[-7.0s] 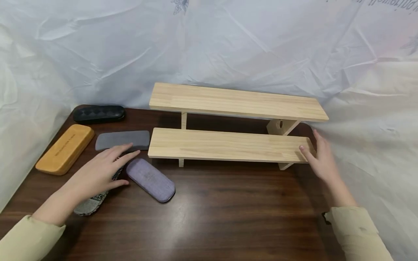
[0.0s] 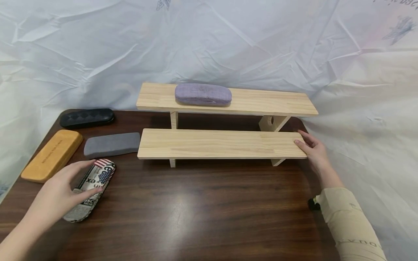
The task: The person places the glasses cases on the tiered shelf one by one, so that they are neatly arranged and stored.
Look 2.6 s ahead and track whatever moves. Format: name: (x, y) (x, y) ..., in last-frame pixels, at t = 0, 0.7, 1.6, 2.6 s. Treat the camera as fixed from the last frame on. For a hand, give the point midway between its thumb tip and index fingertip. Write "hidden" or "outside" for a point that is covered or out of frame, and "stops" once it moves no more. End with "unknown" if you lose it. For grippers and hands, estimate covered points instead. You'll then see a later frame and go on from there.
newspaper-print glasses case: (91, 189) (92, 189) (92, 186) (119, 163)
left hand: (96, 177) (90, 185) (91, 184) (121, 162)

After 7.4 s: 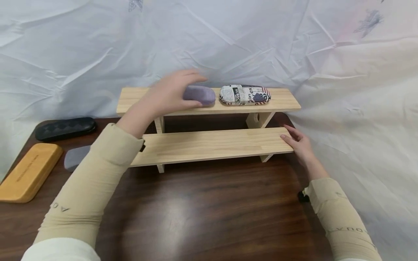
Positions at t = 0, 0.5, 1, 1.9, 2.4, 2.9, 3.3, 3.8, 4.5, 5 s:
gray glasses case: (85, 154) (85, 154) (85, 154) (95, 154) (95, 154) (86, 155) (74, 154) (101, 150) (145, 141) (157, 144)
left hand: (205, 91) (155, 115) (112, 138) (86, 154) (84, 157) (71, 159) (58, 156) (89, 155) (134, 145) (147, 146)

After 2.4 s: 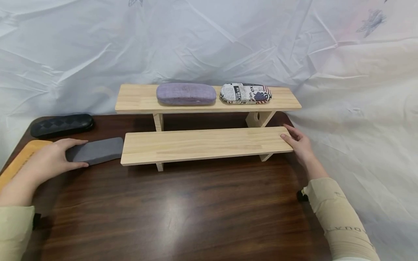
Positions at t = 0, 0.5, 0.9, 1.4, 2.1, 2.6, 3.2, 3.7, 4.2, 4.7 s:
gray glasses case: (93, 152) (84, 153) (73, 152) (100, 148) (144, 140) (156, 142) stops
left hand: (82, 154) (69, 157) (55, 154) (88, 153) (133, 143) (147, 144) (147, 145) (120, 147) (67, 149) (32, 147)

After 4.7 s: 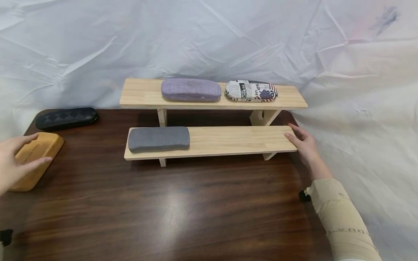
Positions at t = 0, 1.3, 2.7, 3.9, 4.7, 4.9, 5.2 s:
orange glasses case: (33, 159) (32, 161) (111, 149) (200, 133) (227, 131) (226, 132) (222, 135)
left hand: (37, 140) (24, 155) (101, 154) (198, 133) (229, 131) (229, 131) (226, 134)

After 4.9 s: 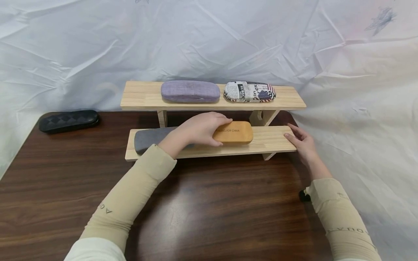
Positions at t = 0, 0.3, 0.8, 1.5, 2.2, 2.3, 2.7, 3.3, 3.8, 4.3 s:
left hand: (228, 132) (225, 134) (223, 137) (223, 138) (198, 135) (191, 135) (152, 134) (108, 132) (90, 125) (79, 120)

